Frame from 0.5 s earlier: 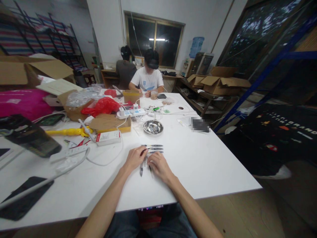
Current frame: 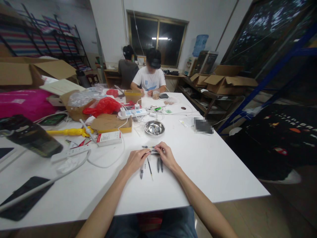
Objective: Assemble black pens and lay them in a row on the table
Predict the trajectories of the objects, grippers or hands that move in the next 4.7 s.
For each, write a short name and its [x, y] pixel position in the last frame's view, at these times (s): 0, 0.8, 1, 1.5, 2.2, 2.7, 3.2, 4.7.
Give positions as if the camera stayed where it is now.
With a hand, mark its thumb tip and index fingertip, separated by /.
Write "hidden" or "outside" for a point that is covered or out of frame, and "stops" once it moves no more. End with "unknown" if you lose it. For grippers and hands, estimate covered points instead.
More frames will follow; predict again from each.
black pen cap: [161, 165] [161, 165] [161, 165] [161, 165] [161, 165] [161, 165] [162, 163] [157, 148]
right hand: [156, 147]/[154, 150] [156, 149]/[154, 150] [155, 151]/[153, 151] [154, 153]/[153, 152] [153, 152]/[152, 152] [160, 163]/[161, 156] [160, 171]/[160, 157] [159, 142]/[156, 147]

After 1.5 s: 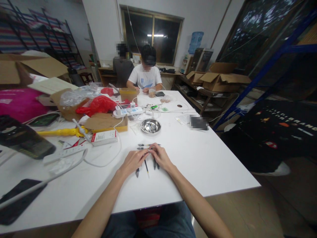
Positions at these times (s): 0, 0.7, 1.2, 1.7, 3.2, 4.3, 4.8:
black pen cap: [158, 165] [158, 165] [158, 165] [157, 161] [154, 146] [153, 147] [151, 148]
right hand: [150, 150]/[149, 150] [149, 150]/[148, 150] [157, 160]/[157, 154] [156, 169]/[156, 155] [155, 139]/[152, 145] [156, 140]/[153, 145] [153, 143]/[150, 146]

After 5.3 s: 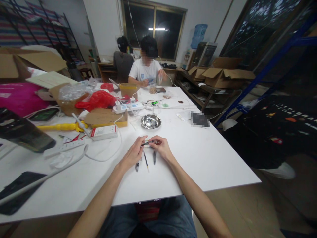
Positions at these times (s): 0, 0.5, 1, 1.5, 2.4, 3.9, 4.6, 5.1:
clear pen barrel with black grip: [145, 144] [145, 146] [143, 144] [145, 146] [147, 152] [147, 148] stops
left hand: [143, 147]/[148, 137] [144, 147]/[148, 136] [144, 147]/[151, 138] [146, 145]/[148, 134] [143, 145]/[144, 145] [144, 146]/[144, 146] [142, 146]/[145, 145] [141, 144]/[143, 144]
right hand: [149, 144]/[149, 142] [148, 143]/[151, 149] [146, 145]/[144, 146] [148, 144]/[148, 145] [152, 145]/[151, 144] [154, 141]/[154, 150] [156, 145]/[153, 143] unknown

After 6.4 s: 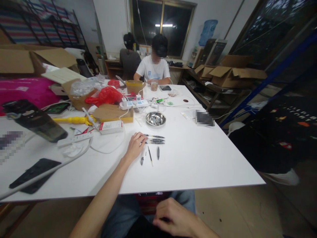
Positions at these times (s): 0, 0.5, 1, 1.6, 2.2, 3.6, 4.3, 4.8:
clear pen barrel with black grip: [143, 157] [143, 157] [143, 157] [143, 157] [140, 156] [139, 156] [144, 144] [145, 144]
thin black ink refill: [150, 155] [150, 155] [150, 155] [150, 155] [150, 155] [149, 155] [154, 133] [154, 133]
left hand: [146, 139]/[148, 139] [138, 142]/[144, 143] [149, 141]/[150, 138] [145, 140]/[144, 144] [144, 148]/[140, 152] [144, 148]/[140, 151] [145, 142]/[148, 144] [148, 144]/[151, 144]
right hand: [156, 221]/[158, 225] [157, 135]/[156, 135] [157, 140]/[157, 140] [158, 139]/[157, 139] [154, 172]/[146, 146] [150, 168]/[147, 140] [149, 144]/[160, 124] [149, 142]/[160, 124]

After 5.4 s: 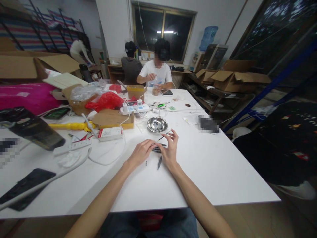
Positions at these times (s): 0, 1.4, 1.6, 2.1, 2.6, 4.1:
clear pen barrel with black grip: [150, 147] [146, 147] [144, 146] [143, 146] [149, 146] [149, 150]
small silver pen tip: [146, 163] [146, 163] [146, 163] [145, 164] [156, 146] hidden
left hand: [154, 146]/[157, 146] [144, 145]/[145, 147] [144, 145]/[145, 148] [144, 145]/[145, 148] [146, 146]/[147, 149] [153, 150]/[154, 153]
right hand: [158, 142]/[161, 135] [154, 149]/[152, 148] [151, 157]/[145, 159] [144, 165]/[143, 166] [157, 146]/[155, 146] [155, 147]/[154, 150]

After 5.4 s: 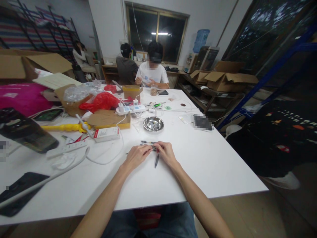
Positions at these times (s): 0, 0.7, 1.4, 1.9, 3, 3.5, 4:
clear pen barrel with black grip: [144, 150] [143, 152] [141, 150] [142, 150] [151, 147] stops
black pen cap: [157, 161] [160, 163] [160, 144] [159, 144] [161, 148] [161, 148] hidden
left hand: [151, 150]/[154, 149] [152, 152]/[152, 152] [149, 148]/[150, 149] [150, 148]/[151, 148] [147, 151]/[152, 136] unknown
right hand: [155, 144]/[154, 149] [160, 167]/[159, 169] [161, 142]/[158, 142] [160, 142]/[158, 142] [155, 147]/[153, 145] [154, 148]/[152, 146] [157, 143]/[158, 151]

